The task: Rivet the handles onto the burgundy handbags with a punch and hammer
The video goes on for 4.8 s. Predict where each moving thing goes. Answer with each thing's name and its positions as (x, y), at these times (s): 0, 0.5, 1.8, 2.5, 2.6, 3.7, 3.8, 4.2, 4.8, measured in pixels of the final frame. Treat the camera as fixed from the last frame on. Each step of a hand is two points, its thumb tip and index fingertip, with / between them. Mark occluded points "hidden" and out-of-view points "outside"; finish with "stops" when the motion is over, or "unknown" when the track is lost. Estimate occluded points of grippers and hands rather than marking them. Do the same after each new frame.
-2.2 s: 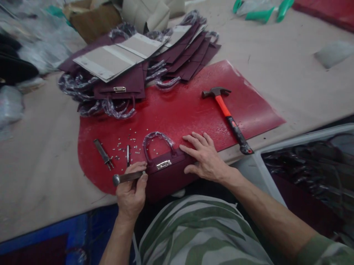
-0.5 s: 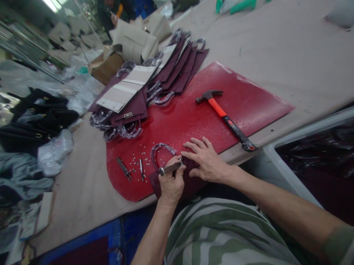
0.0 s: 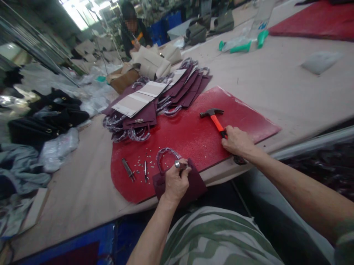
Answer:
burgundy handbag panel with wrapped handles: (188, 185) (188, 185) (182, 184) (176, 189) (177, 189) (176, 181) (176, 182) (174, 182) (175, 179)
claw hammer with orange and black handle: (222, 131) (237, 121) (217, 136) stops
metal punch with wide crossbar tip: (180, 165) (185, 160) (165, 160) (140, 155) stops
left hand: (187, 167)/(188, 163) (188, 167)/(190, 165) (173, 161)/(175, 160) (151, 174)/(151, 171) (160, 181)/(158, 174) (158, 173)/(161, 171) (158, 174)/(159, 170) (160, 177)/(159, 169) (172, 187)/(164, 171)
right hand: (223, 140)/(223, 135) (226, 146)/(237, 153) (188, 170)/(180, 160) (187, 169)/(178, 159) (187, 169)/(178, 158) (181, 162)/(177, 157) (181, 164)/(175, 156) (175, 184)/(173, 163) (175, 182)/(173, 165)

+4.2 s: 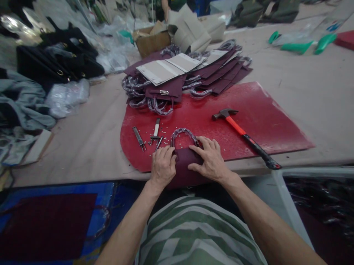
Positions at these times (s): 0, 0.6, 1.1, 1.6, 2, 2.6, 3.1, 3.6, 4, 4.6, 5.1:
metal punch with wide crossbar tip: (157, 129) (157, 129) (157, 129) (157, 129) (151, 124) (135, 131) (145, 125) stops
flat two-prong metal punch: (139, 138) (139, 138) (139, 138) (139, 138) hidden hidden hidden (147, 142) (171, 150) (170, 156) (174, 156)
left hand: (175, 156)/(174, 147) (183, 168)/(179, 151) (171, 158)/(171, 149) (160, 131)/(153, 133) (155, 129)/(154, 131) (143, 130)/(143, 132) unknown

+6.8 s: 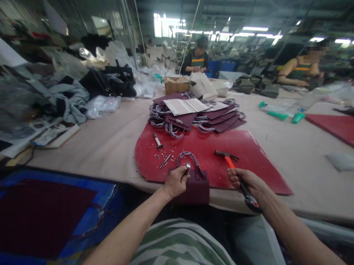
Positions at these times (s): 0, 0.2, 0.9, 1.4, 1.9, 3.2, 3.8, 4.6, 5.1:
burgundy handbag panel with wrapped handles: (192, 187) (192, 187) (192, 187) (188, 186) (186, 184) (193, 187) (193, 187) (189, 188) (181, 185)
claw hammer with orange and black handle: (237, 175) (247, 163) (234, 175) (230, 174) (230, 174) (236, 183) (232, 176) (227, 168) (227, 168)
flat two-prong metal punch: (187, 169) (188, 169) (186, 170) (182, 171) (179, 171) (188, 171) (191, 171) (188, 168) (148, 147)
left hand: (187, 175)/(189, 175) (187, 175)/(189, 174) (186, 175)/(188, 174) (186, 175)/(188, 173) (186, 175)/(187, 172) (190, 175)/(191, 176) (190, 176)/(192, 176) (190, 172)/(191, 173) (148, 152)/(144, 156)
right hand: (227, 168)/(232, 173) (234, 173)/(236, 181) (230, 180)/(235, 191) (192, 183)/(194, 169) (189, 182)/(191, 170) (226, 169)/(229, 175) unknown

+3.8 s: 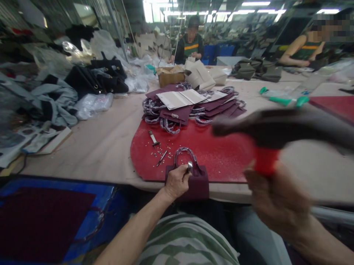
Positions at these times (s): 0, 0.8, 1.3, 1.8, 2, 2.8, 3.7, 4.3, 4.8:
burgundy handbag panel with wrapped handles: (191, 184) (188, 185) (180, 182) (180, 182) (180, 182) (182, 183) (191, 184) stops
claw hammer with orange and black handle: (231, 171) (227, 162) (227, 162) (227, 162) (227, 162) (227, 162) (226, 162) (221, 178) (227, 169)
flat two-prong metal punch: (189, 169) (186, 166) (143, 147) (146, 149) stops
thin round metal punch: (162, 158) (162, 158) (162, 158) (164, 155) (167, 156) (181, 164) (187, 169) stops
left hand: (188, 173)/(190, 173) (188, 170)/(189, 170) (144, 152)/(141, 156) (163, 156)/(161, 158) (171, 154)/(167, 156) (183, 164)/(181, 166) (187, 171)/(190, 171) stops

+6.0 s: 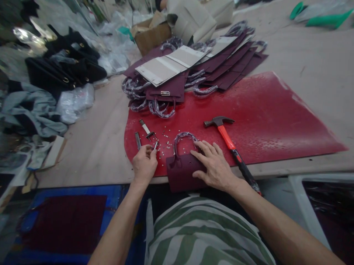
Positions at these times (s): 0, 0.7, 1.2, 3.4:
burgundy handbag panel with wrapped handles: (185, 172) (184, 172) (184, 172) (259, 229)
left hand: (154, 150)/(152, 147) (152, 153)/(151, 150) (153, 160)/(153, 159) unknown
right hand: (194, 171)/(191, 152) (193, 171)/(190, 154) (193, 171)/(192, 152) (331, 152)/(321, 143)

